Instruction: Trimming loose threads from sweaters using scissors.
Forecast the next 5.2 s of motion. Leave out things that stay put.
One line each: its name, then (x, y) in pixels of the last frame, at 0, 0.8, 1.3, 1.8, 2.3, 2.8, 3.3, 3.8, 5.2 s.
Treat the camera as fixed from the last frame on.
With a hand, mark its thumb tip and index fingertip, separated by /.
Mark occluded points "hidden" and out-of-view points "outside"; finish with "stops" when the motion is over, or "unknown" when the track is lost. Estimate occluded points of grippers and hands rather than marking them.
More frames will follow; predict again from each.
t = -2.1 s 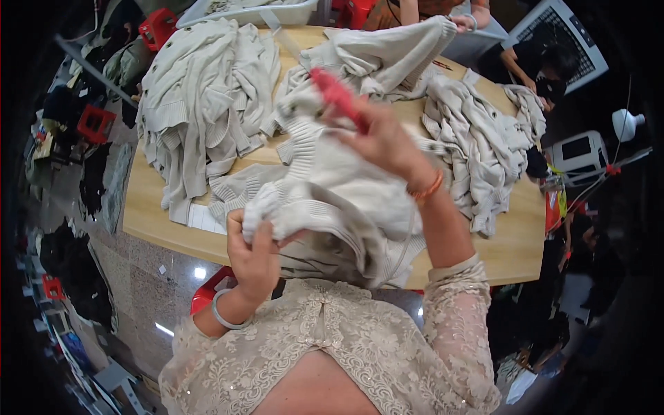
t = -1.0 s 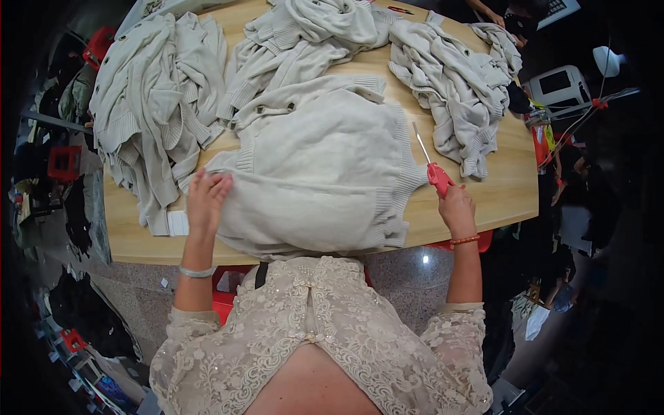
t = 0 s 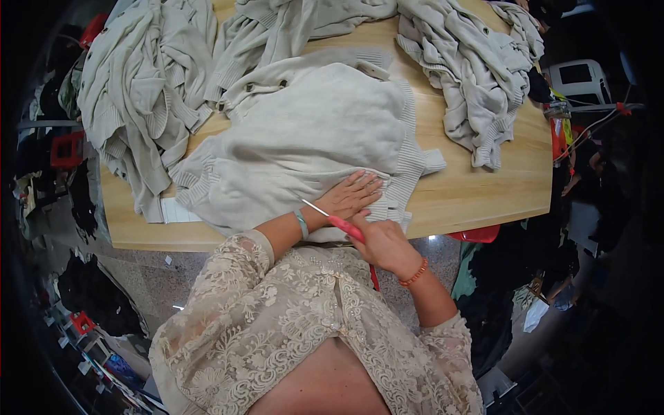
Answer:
red-handled thread trimmer: (340, 223) (292, 216) (402, 93) (396, 58) (418, 204) (296, 215) (321, 220) (332, 228) (388, 252)
cream knit cardigan with buttons: (309, 145) (309, 145) (313, 142) (312, 134) (307, 162) (309, 165) (302, 161) (302, 158) (313, 155)
left hand: (368, 212)/(379, 193) (230, 174)/(231, 158) (226, 118)/(228, 101) (209, 104)/(215, 90) (217, 190)/(221, 176) (219, 184)/(219, 177) (258, 193)/(256, 180) (273, 196)/(274, 181) (344, 205)/(348, 198)
right hand: (356, 238)/(362, 229) (310, 231)/(314, 222) (395, 107)/(404, 114) (398, 77)/(404, 74) (422, 218)/(432, 212) (306, 230)/(311, 219) (329, 235)/(333, 224) (337, 242)/(339, 229) (389, 265)/(396, 258)

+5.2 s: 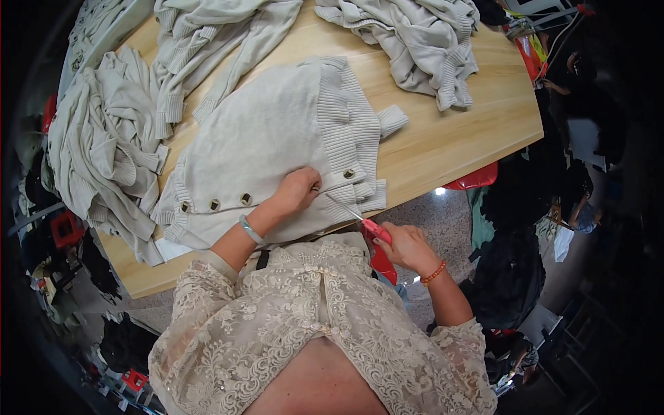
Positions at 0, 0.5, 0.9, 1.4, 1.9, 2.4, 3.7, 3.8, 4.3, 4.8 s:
red-handled thread trimmer: (372, 226) (400, 217) (398, 214) (467, 72) (436, 108) (456, 117) hidden hidden (315, 157) (323, 153)
cream knit cardigan with buttons: (415, 36) (415, 36) (415, 36) (426, 13) (453, 9) (450, 9) (438, 0) (450, 0) (250, 126) (257, 126)
left hand: (316, 193)/(318, 184) (350, 181)/(353, 172) (340, 179)/(347, 180) (357, 174)/(360, 164) (408, 60)/(432, 35) (427, 45)/(454, 36) unknown
right hand: (377, 240)/(383, 230) (406, 231)/(410, 223) (402, 229)/(407, 224) (451, 77)/(454, 90) (439, 123)/(443, 112) (444, 133)/(457, 114) (619, 132)/(615, 120) (616, 145)/(619, 129) (316, 181)/(319, 180) (323, 174)/(327, 174)

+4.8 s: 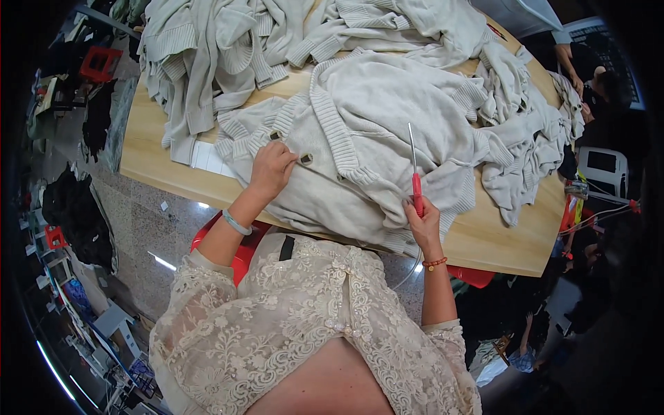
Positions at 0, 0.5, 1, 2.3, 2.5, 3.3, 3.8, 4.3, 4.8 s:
red-handled thread trimmer: (416, 187) (413, 187) (381, 208) (466, 230) (449, 254) (436, 248) (387, 217) (347, 200) (334, 167)
cream knit cardigan with buttons: (396, 130) (396, 129) (401, 141) (377, 147) (365, 148) (349, 141) (344, 138) stops
left hand: (295, 162)/(295, 157) (275, 200)/(269, 198) (343, 203)/(354, 190) (394, 215)/(414, 201) (399, 212)/(417, 196) (358, 201)/(374, 170) (314, 166)/(311, 137) (265, 151)/(262, 133) (266, 163)/(247, 147)
right hand: (405, 202)/(406, 204) (402, 203)/(402, 204) (372, 234)/(388, 216) (460, 244)/(471, 243) (447, 262)/(455, 256) (431, 260)/(437, 253) (385, 234)/(395, 224) (347, 219)/(357, 203) (334, 184)/(339, 167)

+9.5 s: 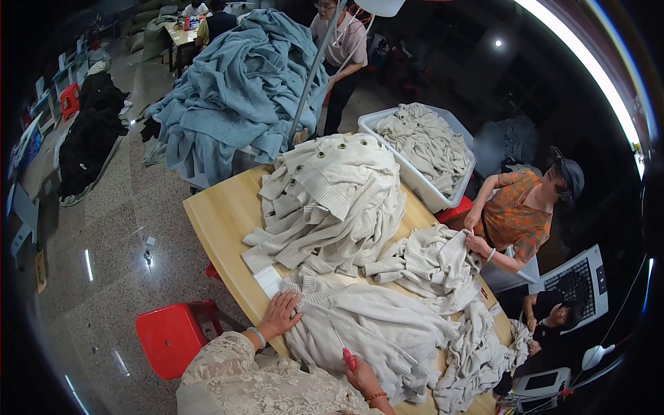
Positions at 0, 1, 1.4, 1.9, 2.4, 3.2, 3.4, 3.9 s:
red-handled thread trimmer: (349, 357) (336, 357) (330, 350) (357, 346) stops
right hand: (345, 366)/(348, 359) (336, 367)/(340, 360) (330, 363)/(333, 356) (350, 354)/(355, 350) (351, 352)/(353, 347) stops

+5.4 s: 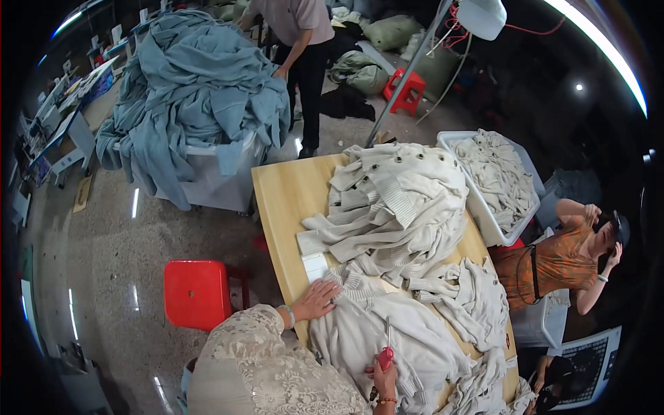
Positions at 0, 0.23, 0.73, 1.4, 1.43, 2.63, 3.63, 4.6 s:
red-handled thread trimmer: (386, 356) (387, 357) (394, 354) (418, 352) (411, 353) (391, 349) stops
right hand: (375, 361)/(375, 357) (377, 361)/(377, 357) (383, 357)/(384, 351) (410, 355)/(411, 350) (400, 358)/(400, 353) (383, 354)/(385, 351) stops

